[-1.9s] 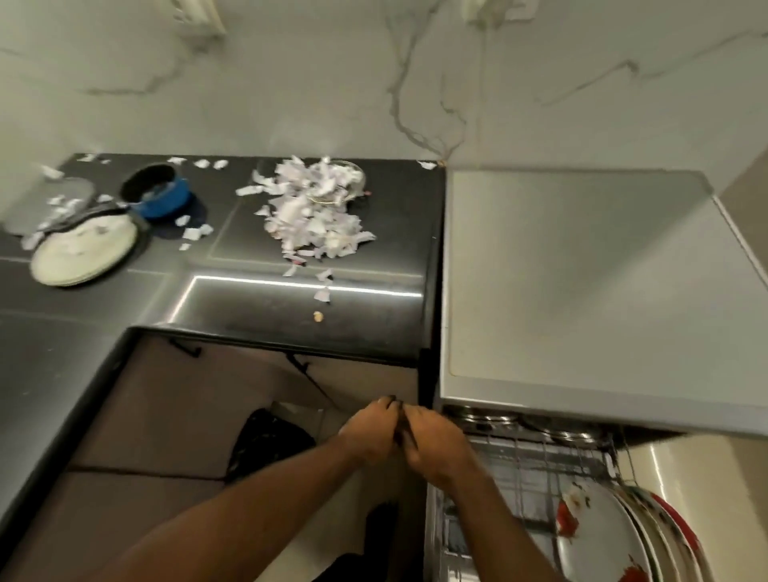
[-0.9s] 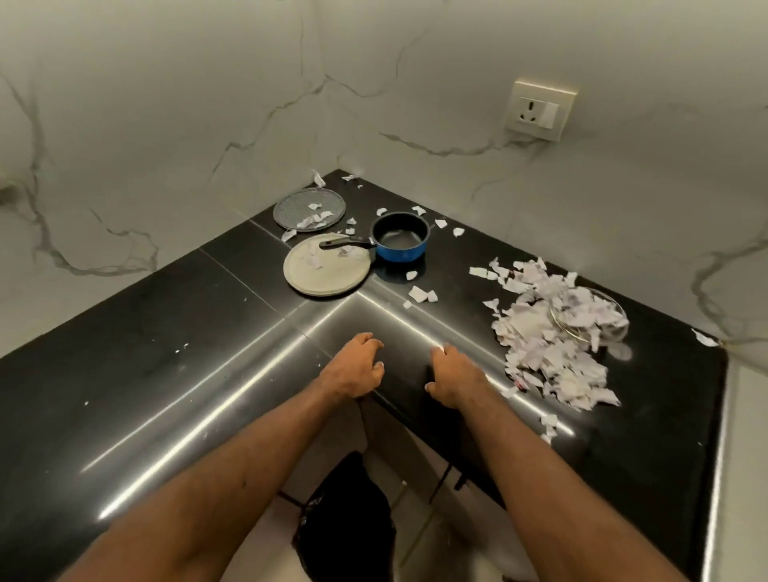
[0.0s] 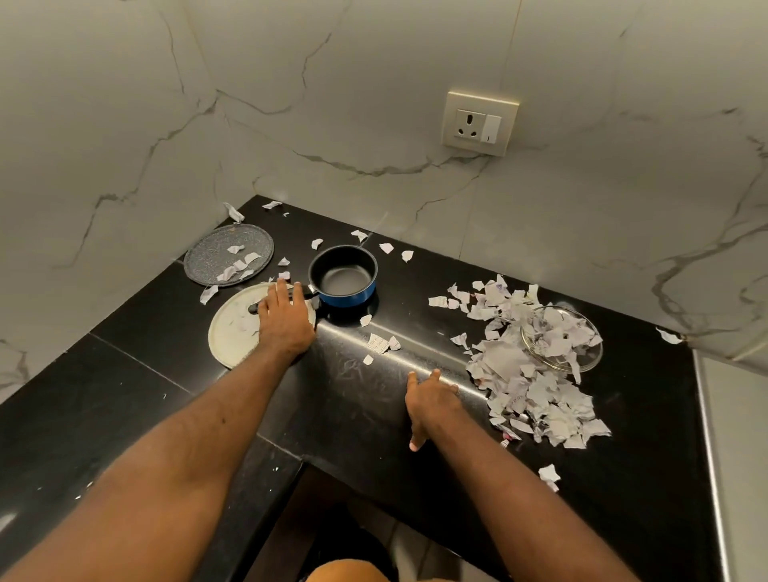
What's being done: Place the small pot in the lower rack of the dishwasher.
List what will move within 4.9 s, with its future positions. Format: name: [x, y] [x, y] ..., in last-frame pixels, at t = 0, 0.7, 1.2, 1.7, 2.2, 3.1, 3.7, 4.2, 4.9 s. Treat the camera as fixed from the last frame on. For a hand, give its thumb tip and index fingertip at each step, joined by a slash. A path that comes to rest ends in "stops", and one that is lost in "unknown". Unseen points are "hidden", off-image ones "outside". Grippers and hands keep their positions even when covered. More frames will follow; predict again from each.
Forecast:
small blue saucepan: [343, 276] [344, 271] [483, 306] [684, 476] outside outside outside outside outside
left hand: [304, 320]/[294, 284] [292, 326]/[293, 304] [410, 359]/[418, 341] [604, 521]/[620, 487] outside outside outside outside outside
right hand: [416, 449]/[414, 369] [415, 424]/[412, 369] [522, 355]/[492, 367] outside/[755, 558] outside outside outside outside outside

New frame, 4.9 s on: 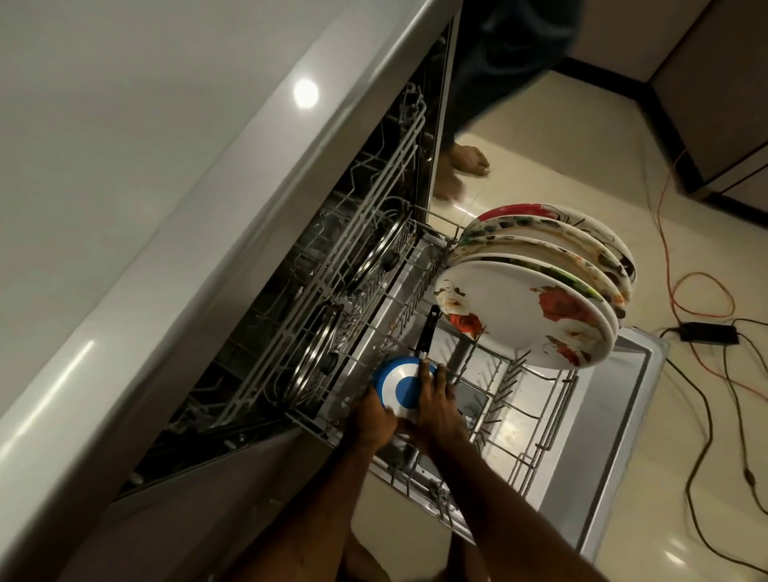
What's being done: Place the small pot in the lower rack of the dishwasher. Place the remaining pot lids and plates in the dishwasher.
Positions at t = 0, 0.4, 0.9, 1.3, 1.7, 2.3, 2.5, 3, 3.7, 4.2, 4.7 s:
small blue saucepan: [404, 388] [409, 403] stops
left hand: [391, 409]/[378, 386] [408, 416]/[386, 363] [342, 558]/[300, 459] outside unknown
right hand: [390, 420]/[428, 359] [395, 421]/[425, 358] outside/[323, 442] outside unknown

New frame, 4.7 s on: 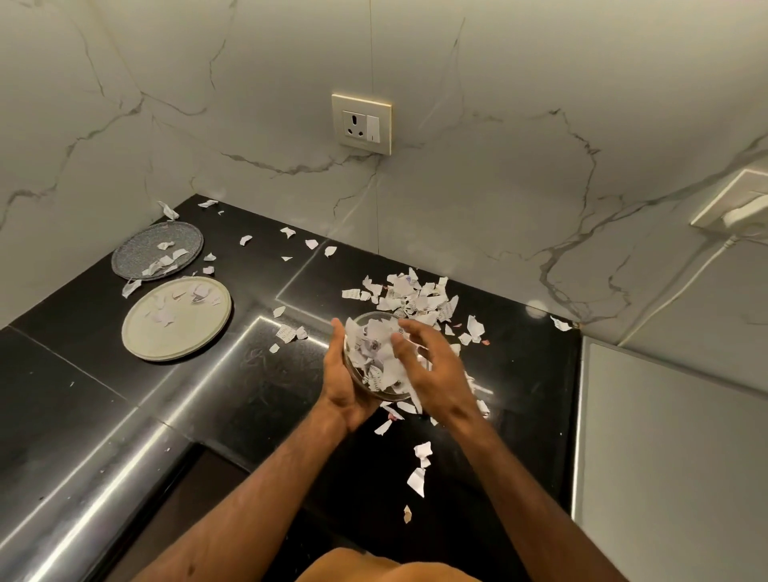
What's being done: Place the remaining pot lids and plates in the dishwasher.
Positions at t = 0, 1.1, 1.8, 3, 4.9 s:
small glass pot lid: [384, 355] [360, 355] [358, 384] outside outside
left hand: [343, 319]/[394, 329] [348, 317]/[366, 333] [346, 344]/[364, 363] outside outside
right hand: [398, 334]/[399, 321] [372, 379]/[371, 372] [368, 403]/[372, 391] outside outside

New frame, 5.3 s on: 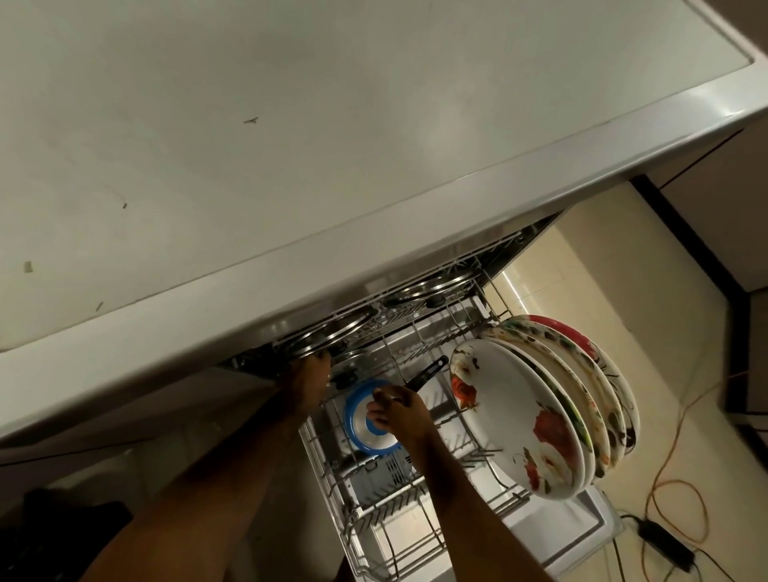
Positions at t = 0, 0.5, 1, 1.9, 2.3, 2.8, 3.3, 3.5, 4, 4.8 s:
small glass pot lid: [336, 364] [337, 373] [313, 404] hidden hidden hidden hidden hidden hidden hidden
left hand: [323, 371]/[323, 349] [332, 374]/[333, 348] [358, 396]/[365, 357] unknown
right hand: [376, 394]/[374, 395] [375, 396]/[373, 397] [376, 405]/[417, 358] unknown

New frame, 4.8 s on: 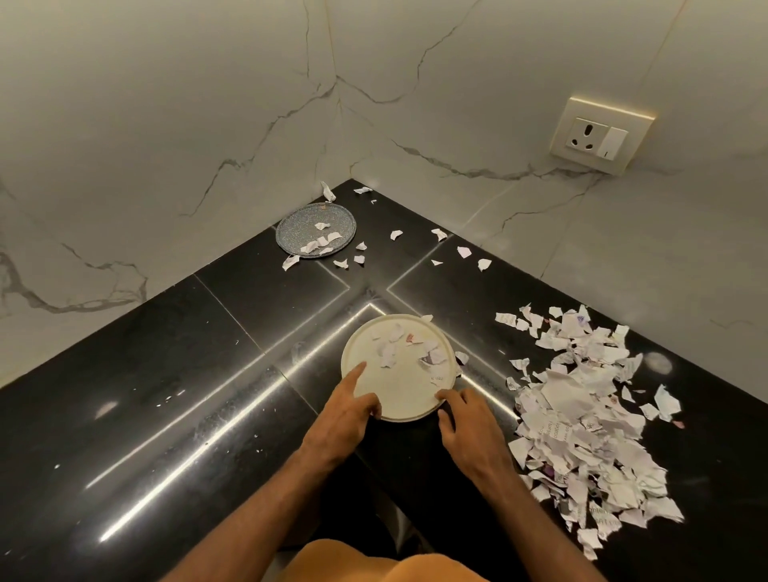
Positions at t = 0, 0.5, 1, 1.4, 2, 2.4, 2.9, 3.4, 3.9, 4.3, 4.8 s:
cream plate: [398, 367] [415, 387] [451, 386] [442, 387] [464, 422] [487, 416] [495, 424] [479, 431] [502, 514] outside outside
left hand: [371, 411]/[378, 405] [378, 409]/[360, 399] [412, 403]/[421, 393] [411, 408]/[421, 390] [426, 461]/[433, 444] [443, 444]/[452, 436] [449, 430]/[457, 430] [423, 441]/[431, 439] [446, 493]/[453, 474] outside outside
right hand: [441, 410]/[440, 396] [453, 421]/[460, 421] [414, 408]/[412, 372] [506, 383]/[527, 361] [527, 496]/[538, 468] [578, 458]/[588, 436] [605, 443]/[595, 433] [590, 459]/[616, 459] outside outside unknown

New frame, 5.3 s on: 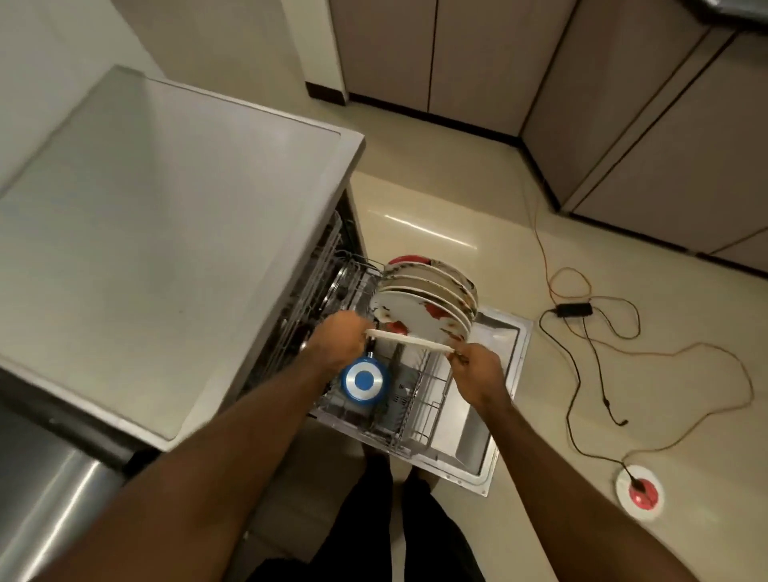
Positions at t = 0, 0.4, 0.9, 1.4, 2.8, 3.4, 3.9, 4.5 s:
cream plate: [409, 341] [421, 329] [422, 332] [425, 332] hidden hidden [250, 524] hidden
left hand: [362, 336]/[369, 341] [380, 319]/[389, 318] [381, 319]/[390, 318] [387, 332]/[393, 322] [322, 323]/[310, 274] [41, 472]/outside outside outside
right hand: [452, 352]/[445, 341] [452, 340]/[450, 337] [448, 339]/[446, 338] [441, 347]/[447, 336] [317, 322]/[317, 270] [5, 476]/[7, 399] outside outside

